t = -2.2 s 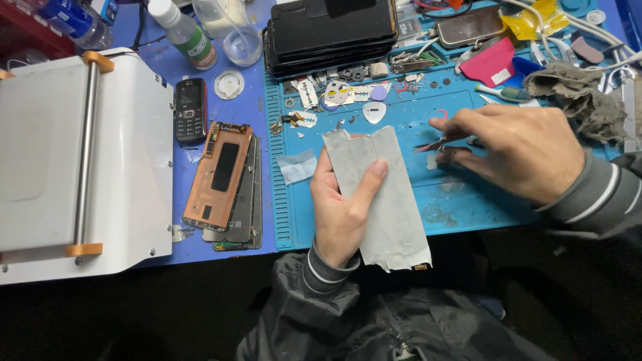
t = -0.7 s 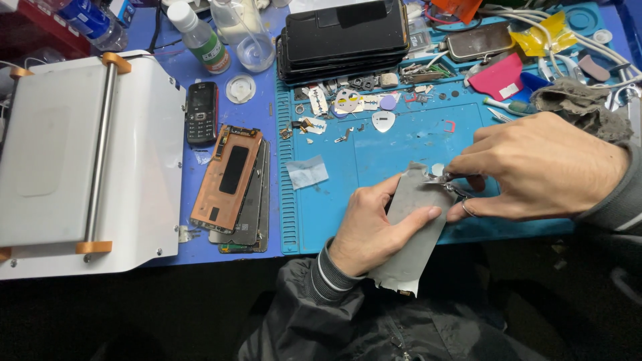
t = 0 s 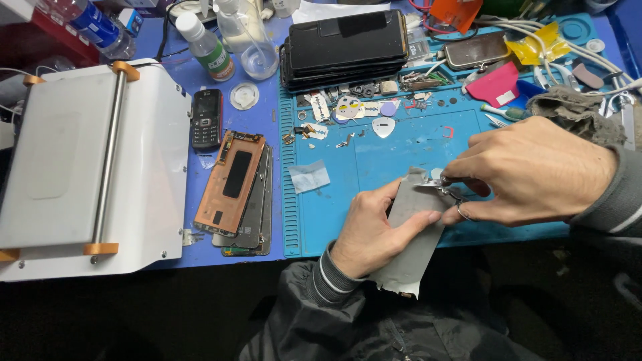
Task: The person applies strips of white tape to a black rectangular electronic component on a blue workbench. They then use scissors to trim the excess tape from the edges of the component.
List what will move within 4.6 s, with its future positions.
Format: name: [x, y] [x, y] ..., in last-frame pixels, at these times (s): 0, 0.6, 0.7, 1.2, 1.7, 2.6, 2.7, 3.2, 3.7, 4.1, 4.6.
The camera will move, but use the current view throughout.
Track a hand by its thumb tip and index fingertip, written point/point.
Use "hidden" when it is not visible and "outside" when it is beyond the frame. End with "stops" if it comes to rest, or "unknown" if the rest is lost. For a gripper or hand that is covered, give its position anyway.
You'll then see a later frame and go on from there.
small metal scissors: [447, 191] [445, 189] [444, 193] [443, 193] [469, 155] [444, 179] [444, 180] [468, 175] [472, 173] [453, 182] [446, 191]
left hand: [437, 214]/[431, 191] [436, 214]/[429, 195] [436, 215]/[428, 196] [439, 215]/[432, 194] [433, 211]/[428, 188] [434, 207]/[436, 178] [435, 209]/[437, 180] [433, 210]/[422, 213] [431, 202]/[418, 206] [437, 207]/[421, 208] [440, 215]/[429, 210]
right hand: [450, 218]/[458, 182] [452, 218]/[448, 184] [450, 220]/[450, 187] [451, 215]/[449, 189] [463, 184]/[452, 155] [451, 196]/[430, 156] [453, 197]/[436, 160] [480, 199]/[473, 161] [478, 208]/[459, 159] [463, 217]/[455, 169] [450, 225]/[446, 186]

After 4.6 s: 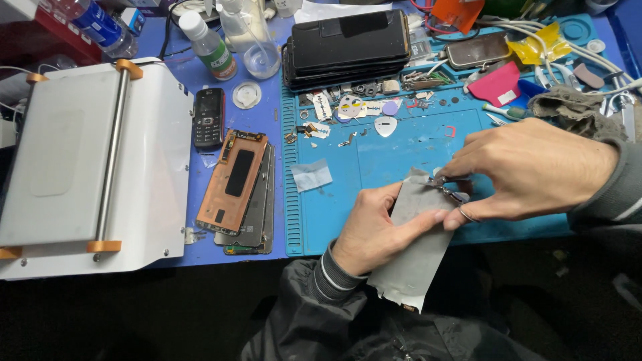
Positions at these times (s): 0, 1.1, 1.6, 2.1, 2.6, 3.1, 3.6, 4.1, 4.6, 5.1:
phone screen covered in white tape: [413, 241] [418, 237] [428, 172] [379, 170] [365, 163] [369, 165] [362, 163] [355, 180] [356, 178] [361, 178]
small metal scissors: [448, 192] [456, 164] [538, 122] [478, 180] [485, 179] [479, 177] [490, 169] [491, 164] [448, 183] [443, 171]
left hand: [443, 215]/[431, 210] [435, 204]/[436, 191] [350, 193]/[394, 156] [403, 181]/[402, 167] [391, 173]/[389, 156] [396, 176]/[391, 156] [393, 176]/[384, 154] [395, 185]/[381, 175] [393, 187]/[375, 170] [401, 193]/[392, 176]
right hand: [452, 225]/[449, 187] [450, 195]/[435, 177] [504, 149]/[501, 132] [453, 204]/[458, 187] [457, 197]/[449, 180] [458, 196]/[450, 175] [460, 201]/[473, 154] [472, 214]/[459, 162] [426, 221]/[434, 188] [420, 202]/[439, 190]

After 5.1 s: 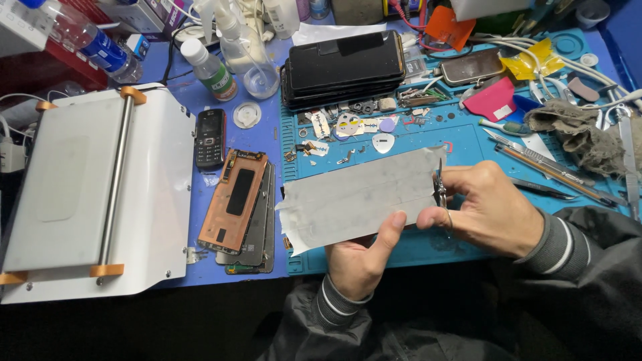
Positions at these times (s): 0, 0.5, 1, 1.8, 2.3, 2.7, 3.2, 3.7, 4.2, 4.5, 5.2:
phone screen covered in white tape: [359, 201] [362, 203] [365, 210] [366, 206] [368, 208] [368, 207] [369, 208] [370, 209] [376, 211] [380, 211] [362, 211]
small metal scissors: [441, 191] [441, 195] [441, 198] [445, 197] [445, 192] [445, 189] [445, 188] [444, 187] [465, 198] [473, 205] [457, 220]
left hand: [400, 215]/[390, 198] [405, 219]/[393, 201] [410, 226]/[403, 207] [409, 223]/[399, 202] [411, 224]/[409, 203] [412, 224]/[407, 202] [415, 225]/[409, 203] [415, 225]/[406, 202] [416, 233]/[418, 219] [417, 235]/[417, 213] [396, 211]/[403, 183]
right hand: [420, 222]/[439, 209] [422, 231]/[456, 207] [421, 235]/[450, 211] [429, 233]/[436, 204] [427, 225]/[458, 206] [433, 219]/[434, 206] [430, 218]/[440, 214] [420, 214]/[429, 220] [444, 226]/[464, 243] [455, 234]/[478, 247] [440, 254]/[464, 267]

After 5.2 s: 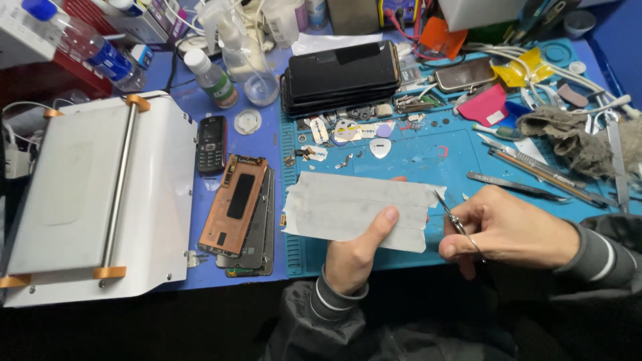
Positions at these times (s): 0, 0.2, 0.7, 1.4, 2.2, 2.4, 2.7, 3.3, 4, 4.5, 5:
phone screen covered in white tape: [359, 211] [358, 211] [361, 214] [364, 214] [362, 221] [363, 222] [366, 220] [370, 214] stops
small metal scissors: [453, 220] [458, 219] [459, 221] [464, 222] [473, 237] [474, 237] [472, 234] [494, 246] [475, 241] [477, 241] [480, 243]
left hand: [393, 210]/[400, 183] [394, 212]/[404, 186] [398, 216]/[407, 190] [403, 219]/[410, 193] [400, 232]/[412, 208] [400, 233]/[414, 211] [401, 231]/[403, 212] [400, 226]/[389, 210] [406, 227]/[397, 212] [408, 231]/[402, 218] [408, 230]/[402, 217]
right hand: [436, 252]/[460, 265] [441, 248]/[460, 264] [447, 247]/[458, 263] [447, 260]/[464, 263] [458, 272]/[472, 275] [459, 278]/[476, 279] [458, 272]/[475, 273] [481, 289]/[486, 273] [454, 279]/[505, 253] [457, 281]/[494, 248] [464, 286]/[491, 245]

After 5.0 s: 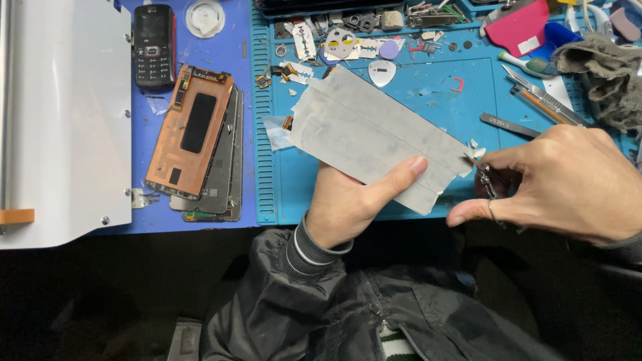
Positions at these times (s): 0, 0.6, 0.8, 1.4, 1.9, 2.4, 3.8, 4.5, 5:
phone screen covered in white tape: [375, 138] [366, 137] [367, 138] [385, 140] [386, 142] [390, 143] [384, 139] [391, 143] [369, 124]
small metal scissors: [485, 178] [517, 150] [512, 204] [512, 205] [506, 202] [504, 208] [502, 202] [503, 205] [532, 189]
left hand: [419, 164]/[411, 145] [408, 155]/[397, 132] [408, 152]/[396, 128] [417, 158]/[408, 136] [421, 162]/[413, 142] [425, 168]/[416, 147] [420, 169]/[406, 143] [431, 176]/[418, 149] [408, 146]/[398, 131]
right hand: [457, 222]/[493, 180] [479, 194]/[493, 185] [498, 259]/[516, 222] [532, 262]/[526, 242] [523, 259]/[532, 242] [528, 261]/[545, 243] [527, 250]/[532, 242] [523, 259]/[548, 231] [538, 248]/[550, 228]

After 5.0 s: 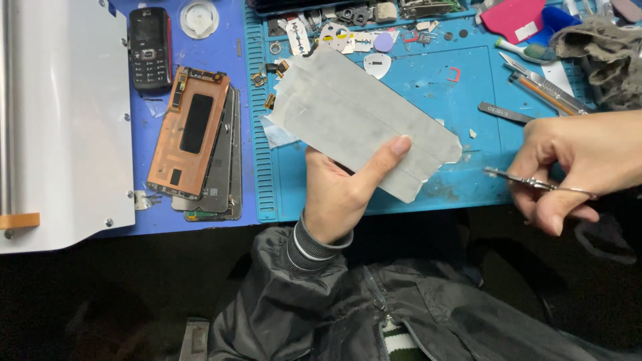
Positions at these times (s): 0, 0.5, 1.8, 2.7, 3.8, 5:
phone screen covered in white tape: [363, 122] [380, 128] [418, 188] [417, 190] [423, 181] [438, 186]
small metal scissors: [532, 183] [546, 101] [508, 130] [490, 134] [532, 83] [472, 95]
left hand: [403, 143]/[392, 128] [416, 152]/[408, 133] [421, 155]/[429, 117] [421, 152]/[433, 125] [425, 152]/[427, 106] [442, 168]/[427, 83]
right hand: [539, 241]/[551, 221] [497, 138]/[490, 124] [489, 175]/[544, 128] [472, 181]/[519, 126] [478, 118]/[468, 116] [451, 126]/[443, 129]

